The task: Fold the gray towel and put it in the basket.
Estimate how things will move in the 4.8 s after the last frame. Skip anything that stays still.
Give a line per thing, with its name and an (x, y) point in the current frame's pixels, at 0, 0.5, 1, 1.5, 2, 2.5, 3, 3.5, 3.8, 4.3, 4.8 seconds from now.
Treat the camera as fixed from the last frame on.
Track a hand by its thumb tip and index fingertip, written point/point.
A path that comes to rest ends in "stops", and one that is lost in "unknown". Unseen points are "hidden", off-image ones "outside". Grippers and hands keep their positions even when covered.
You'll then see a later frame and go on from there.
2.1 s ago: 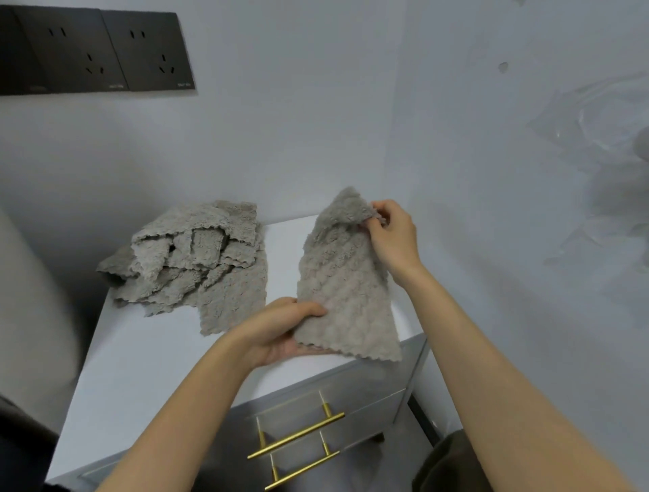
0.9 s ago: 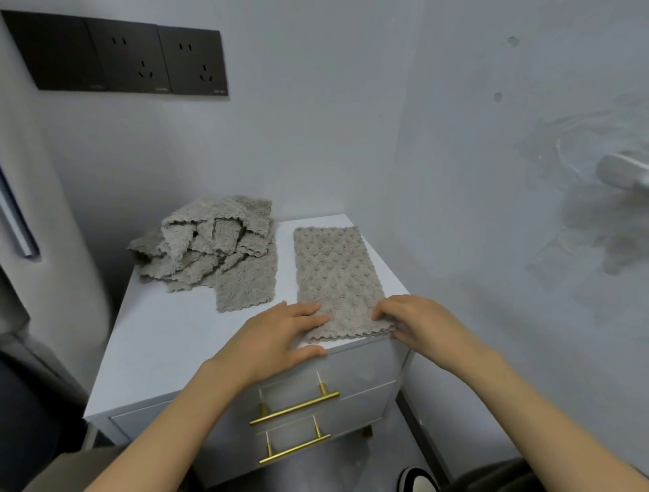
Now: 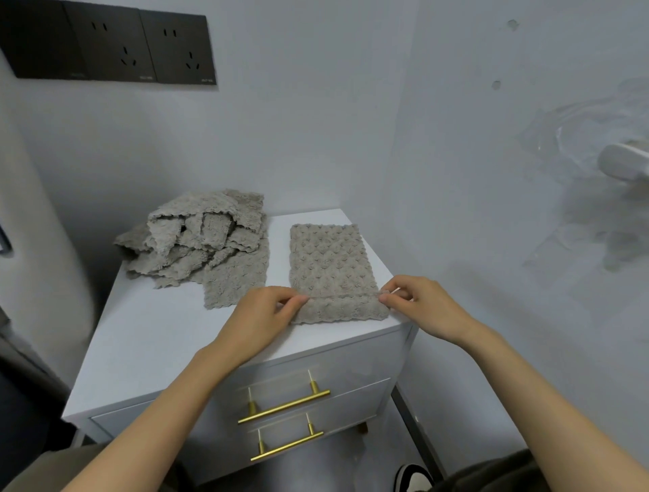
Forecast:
left hand: (306, 295)/(291, 320) (308, 294)/(299, 296) (317, 320)/(323, 305) (299, 301)/(303, 292) (303, 294)/(290, 293) (307, 307)/(329, 295) (304, 305)/(320, 288) (301, 296)/(312, 287) (300, 294)/(295, 304) (309, 296)/(321, 287) (305, 310)/(322, 288)
right hand: (378, 296)/(379, 303) (386, 299)/(371, 288) (367, 310)/(345, 301) (379, 298)/(363, 290) (374, 285)/(376, 289) (370, 296)/(349, 289) (354, 311)/(346, 283) (374, 295)/(360, 286) (371, 290)/(372, 295) (368, 295)/(346, 284) (357, 317)/(341, 292)

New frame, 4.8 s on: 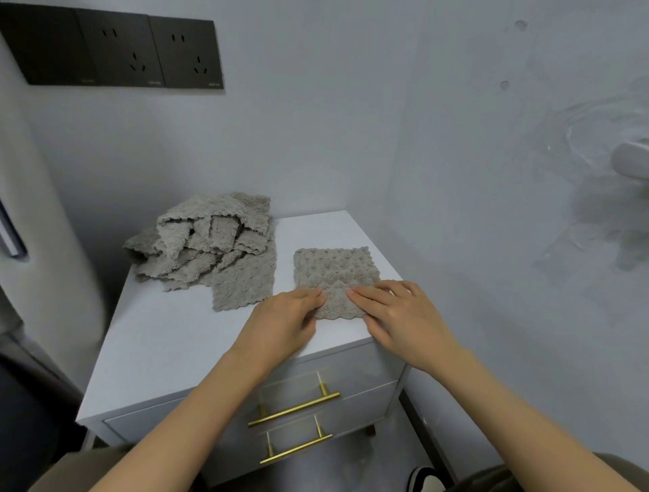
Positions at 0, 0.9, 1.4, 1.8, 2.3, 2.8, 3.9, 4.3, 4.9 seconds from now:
gray textured towel: (337, 283) (342, 295) (339, 293) (338, 292) (342, 293) (344, 301) (453, 310) outside outside
left hand: (314, 312)/(331, 290) (304, 292)/(300, 291) (318, 300)/(331, 290) (311, 311)/(327, 288) (304, 297)/(311, 303) (303, 289)/(289, 306) (410, 315)/(405, 331) (634, 450)/(640, 449) outside
right hand: (366, 319)/(350, 293) (379, 291)/(387, 293) (366, 303)/(348, 294) (368, 316)/(354, 292) (383, 294)/(373, 293) (377, 290)/(402, 298) (539, 294)/(541, 297) outside outside

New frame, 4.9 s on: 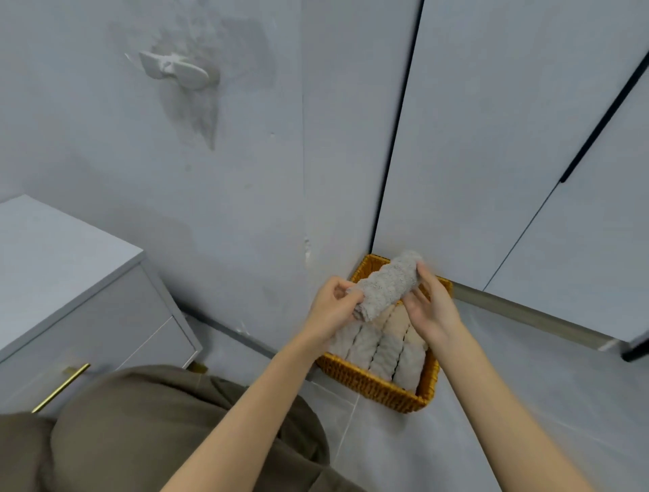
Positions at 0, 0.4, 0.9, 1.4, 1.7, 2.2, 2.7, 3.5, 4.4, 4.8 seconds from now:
gray textured towel: (388, 285) (395, 304) (386, 305) (357, 315) (355, 317) (356, 314) (356, 321) (356, 321) hidden hidden
left hand: (360, 294)/(358, 293) (377, 314)/(373, 312) (359, 313)/(355, 301) (350, 319)/(348, 307) (350, 320)/(348, 308) (351, 319)/(348, 305) (343, 315)/(345, 304) (91, 251)/(100, 224) outside outside
right hand: (413, 266)/(404, 267) (399, 293)/(394, 294) (389, 291)/(393, 291) (362, 297)/(371, 298) (363, 298)/(375, 283) (347, 312)/(359, 294) (362, 300)/(359, 295) (161, 229)/(140, 212) outside outside

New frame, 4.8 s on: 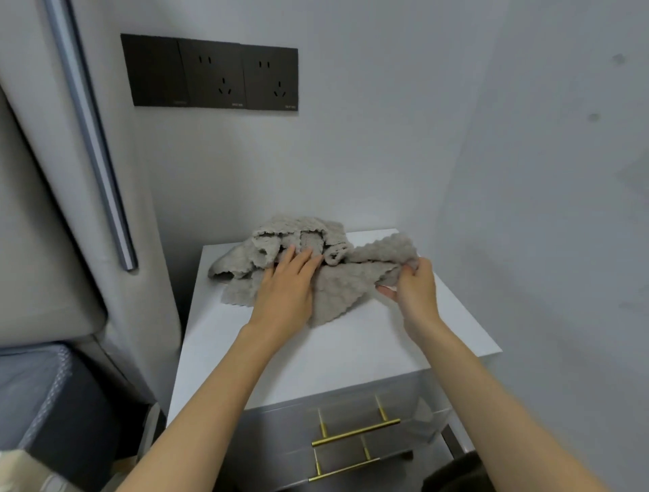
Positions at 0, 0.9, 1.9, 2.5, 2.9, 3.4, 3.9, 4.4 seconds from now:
gray textured towel: (357, 277) (422, 304) (422, 300) (407, 318) (424, 323) (434, 325) (426, 322) (422, 297)
left hand: (305, 278)/(316, 246) (359, 293)/(353, 259) (370, 218)/(371, 232) (364, 285)/(352, 299) (358, 280)/(354, 272) (366, 282)/(370, 276) (341, 281)/(342, 267) (323, 243)/(319, 247)
right hand: (406, 266)/(396, 260) (474, 276)/(461, 287) (472, 286)/(480, 265) (470, 309)/(495, 287) (510, 302)/(519, 276) (514, 311)/(505, 294) (505, 304)/(497, 285) (513, 252)/(509, 259)

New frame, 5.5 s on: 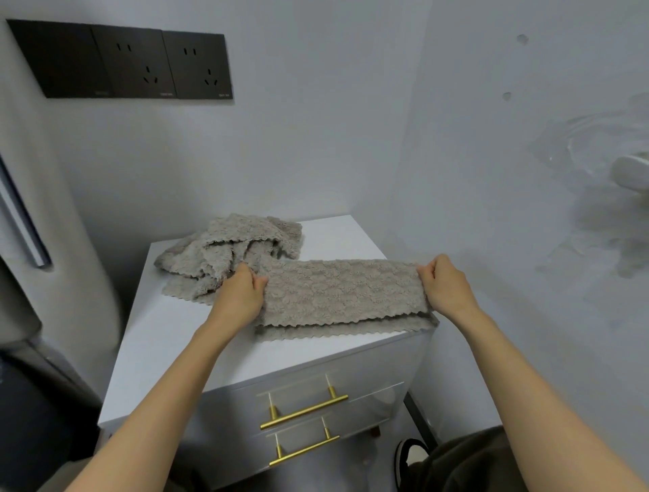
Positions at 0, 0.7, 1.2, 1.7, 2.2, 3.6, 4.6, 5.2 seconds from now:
gray textured towel: (345, 297) (345, 299) (354, 295) (351, 278) (349, 280) (354, 286) stops
left hand: (265, 273)/(255, 284) (277, 275)/(265, 262) (300, 280)/(299, 268) (341, 306)/(331, 316) (332, 312)/(304, 325) (347, 361)/(338, 330) (331, 307)/(327, 304) (337, 322)/(344, 308)
right hand: (421, 264)/(427, 275) (406, 285)/(423, 306) (418, 266)/(420, 259) (359, 220)/(348, 211) (369, 269)/(355, 263) (397, 326)/(398, 326) (407, 306)/(396, 294) (398, 322)/(384, 306)

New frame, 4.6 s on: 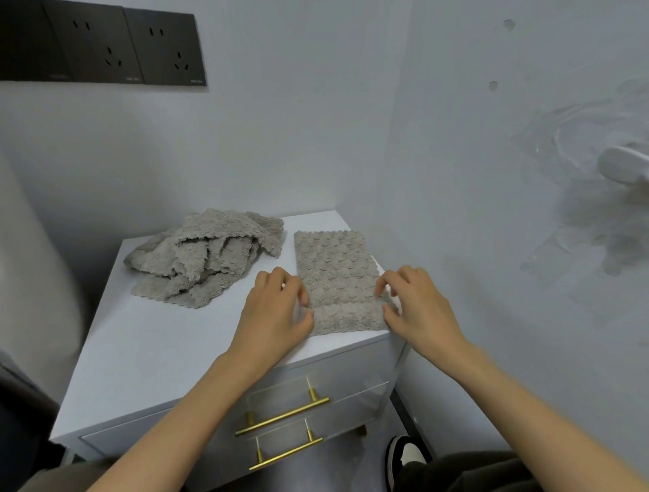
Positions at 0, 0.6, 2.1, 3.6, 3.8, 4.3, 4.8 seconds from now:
gray textured towel: (339, 282) (338, 281) (341, 274) (341, 284) (341, 281) (341, 282) (345, 294)
left hand: (310, 307)/(306, 304) (316, 323)/(324, 308) (326, 312)/(338, 295) (313, 297)/(327, 293) (318, 299)/(326, 291) (305, 308)/(319, 286) (311, 284)/(304, 299)
right hand: (390, 305)/(378, 293) (380, 322)/(367, 305) (368, 317)/(351, 300) (376, 294)/(356, 285) (367, 320)/(346, 297) (382, 303)/(362, 280) (381, 290)/(387, 302)

